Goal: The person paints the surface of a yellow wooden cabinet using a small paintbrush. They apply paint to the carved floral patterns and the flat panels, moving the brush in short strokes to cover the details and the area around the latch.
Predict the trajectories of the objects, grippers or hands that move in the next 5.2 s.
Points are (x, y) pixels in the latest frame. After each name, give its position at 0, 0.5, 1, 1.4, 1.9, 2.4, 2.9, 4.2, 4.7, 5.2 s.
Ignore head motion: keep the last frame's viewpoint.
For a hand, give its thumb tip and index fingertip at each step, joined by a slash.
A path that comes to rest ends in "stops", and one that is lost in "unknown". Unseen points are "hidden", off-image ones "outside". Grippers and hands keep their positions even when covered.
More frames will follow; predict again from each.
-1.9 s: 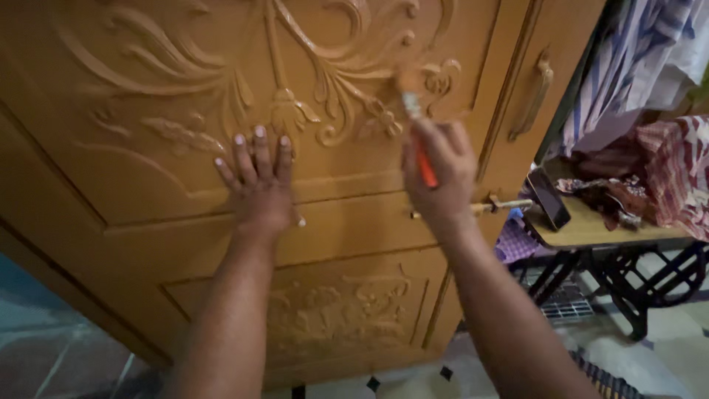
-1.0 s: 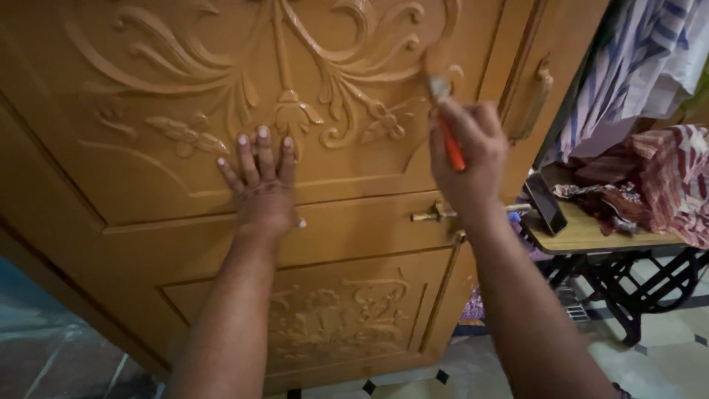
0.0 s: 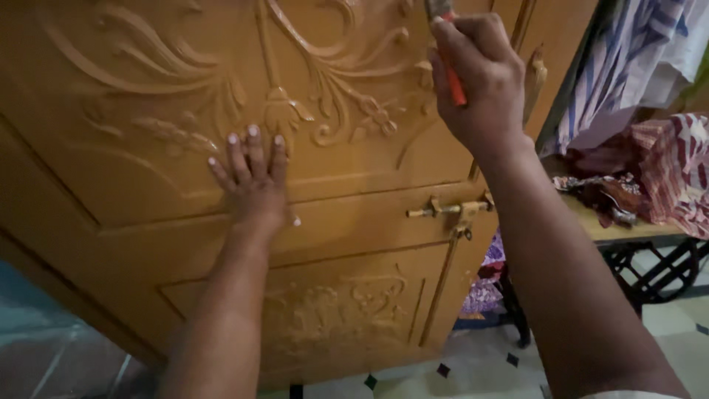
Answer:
small paintbrush with orange handle: (446, 35) (451, 54) (459, 51) (420, 114) (421, 108) (425, 97) (418, 78) (395, 77) (381, 77) (372, 77)
right hand: (443, 55)/(441, 33) (448, 73)/(446, 56) (459, 65)/(459, 44) (422, 127)/(419, 109) (419, 119)/(421, 100) (420, 108)/(425, 91) (410, 88)/(415, 66) (392, 94)/(394, 71) (383, 95)/(379, 73) (372, 90)/(369, 70)

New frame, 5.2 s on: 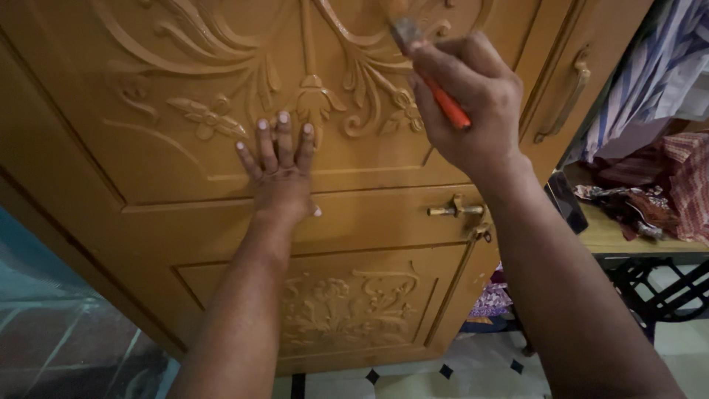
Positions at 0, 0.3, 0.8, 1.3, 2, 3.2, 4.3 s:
small paintbrush with orange handle: (420, 62) (413, 73) (383, 95) (417, 78) (398, 71) (397, 49) (361, 63)
right hand: (417, 76)/(418, 55) (411, 90)/(408, 63) (380, 107)/(384, 83) (419, 91)/(419, 69) (397, 84)/(398, 61) (399, 71)/(391, 54) (362, 89)/(355, 63)

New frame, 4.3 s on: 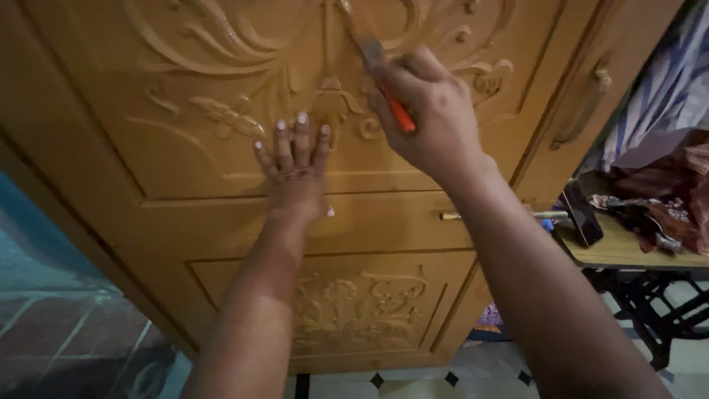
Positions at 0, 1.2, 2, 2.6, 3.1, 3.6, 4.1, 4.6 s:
small paintbrush with orange handle: (378, 69) (400, 138) (402, 153) (386, 184) (398, 178) (432, 141) (432, 150) (427, 170)
right hand: (378, 95)/(372, 68) (401, 157)/(395, 133) (403, 175)/(397, 151) (388, 203)/(383, 180) (400, 197)/(395, 183) (431, 163)/(428, 140) (428, 170)/(428, 149) (424, 186)/(426, 161)

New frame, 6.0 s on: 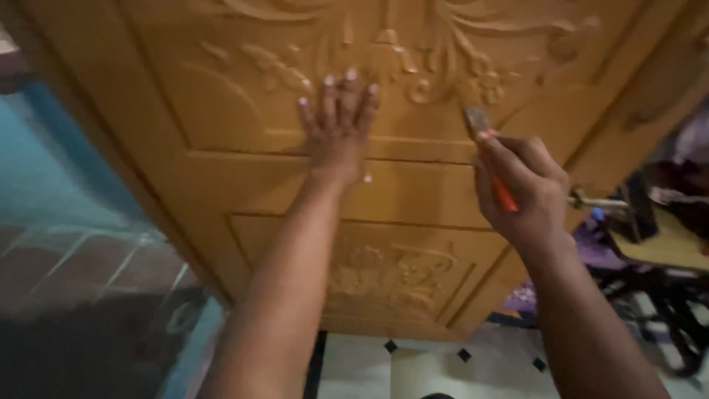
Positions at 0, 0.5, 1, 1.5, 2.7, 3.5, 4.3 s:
small paintbrush with orange handle: (486, 142) (535, 130) (543, 121) (545, 136) (569, 84) (596, 99) hidden
left hand: (355, 170)/(370, 89) (370, 179)/(370, 90) (368, 180)/(370, 87) (367, 178)/(366, 87) (368, 177)/(369, 88) (364, 172)/(366, 87) (365, 161)/(386, 85)
right hand: (479, 158)/(479, 138) (526, 145)/(535, 124) (529, 139)/(538, 117) (537, 150)/(541, 128) (557, 104)/(561, 81) (592, 111)/(601, 100) (412, 191)/(410, 184)

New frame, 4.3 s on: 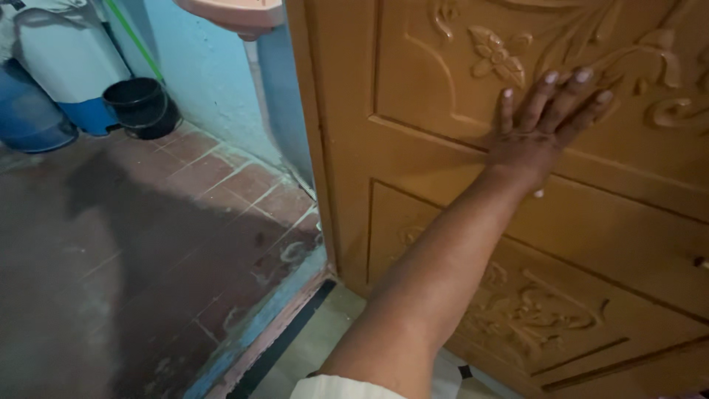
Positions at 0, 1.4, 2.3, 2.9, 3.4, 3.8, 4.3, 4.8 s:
small paintbrush with orange handle: hidden (708, 210) outside outside outside outside outside outside
left hand: (529, 174)/(601, 99) (527, 199)/(576, 105) (528, 199)/(570, 104) (531, 196)/(577, 99) stops
right hand: (584, 224)/(585, 215) (686, 232)/(707, 211) outside outside outside outside outside outside

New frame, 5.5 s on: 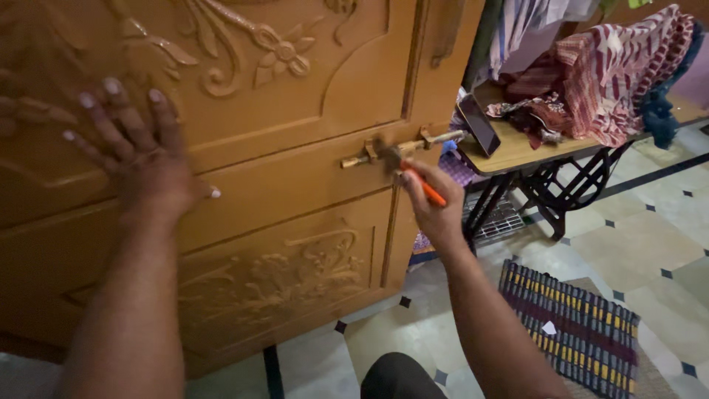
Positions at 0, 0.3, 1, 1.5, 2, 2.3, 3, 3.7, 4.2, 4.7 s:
small paintbrush with orange handle: (409, 172) (441, 152) (462, 117) (463, 123) (515, 53) (475, 121) (431, 110) (453, 35) (443, 17) outside
right hand: (416, 169)/(414, 158) (434, 159)/(436, 145) (455, 129)/(459, 113) (460, 123)/(461, 111) (506, 68)/(514, 50) (471, 114)/(474, 102) (427, 113)/(424, 102) (440, 35)/(437, 25) (440, 4)/outside outside

